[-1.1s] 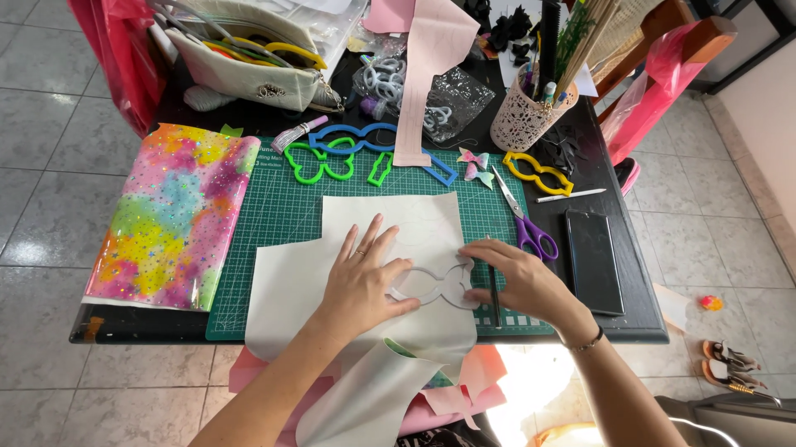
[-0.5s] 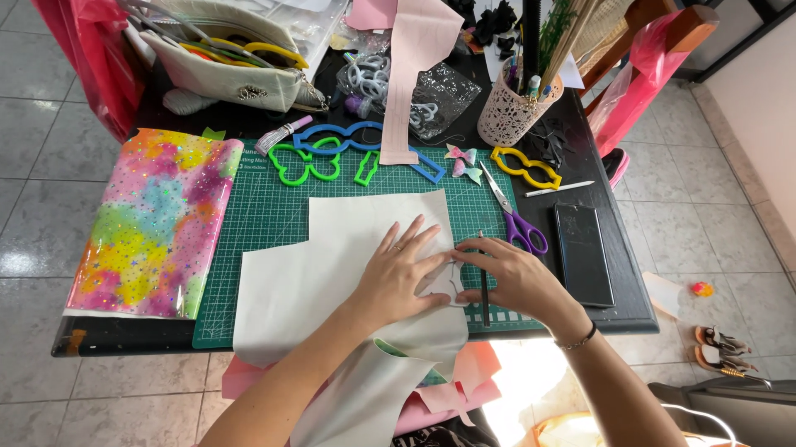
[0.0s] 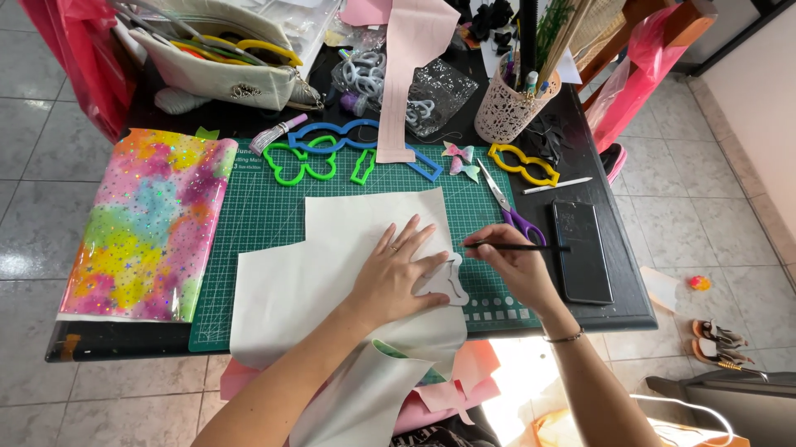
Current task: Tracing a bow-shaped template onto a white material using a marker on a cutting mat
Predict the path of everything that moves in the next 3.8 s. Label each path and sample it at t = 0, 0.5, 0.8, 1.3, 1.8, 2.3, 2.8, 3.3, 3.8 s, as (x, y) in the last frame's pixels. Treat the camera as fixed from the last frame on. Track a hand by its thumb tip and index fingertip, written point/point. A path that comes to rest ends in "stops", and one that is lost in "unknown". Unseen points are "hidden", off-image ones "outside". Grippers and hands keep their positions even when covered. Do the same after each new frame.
black marker pencil: (516, 247) (478, 233) (467, 227) (467, 224) (504, 264) (495, 299) (492, 305) (500, 295) (489, 300)
right hand: (480, 247)/(475, 236) (453, 256)/(464, 246) (447, 257)/(455, 247) (445, 257)/(453, 247) (472, 268)/(483, 263) (457, 287)/(473, 289) (456, 289)/(467, 290) (462, 284)/(476, 285) (459, 288)/(470, 290)

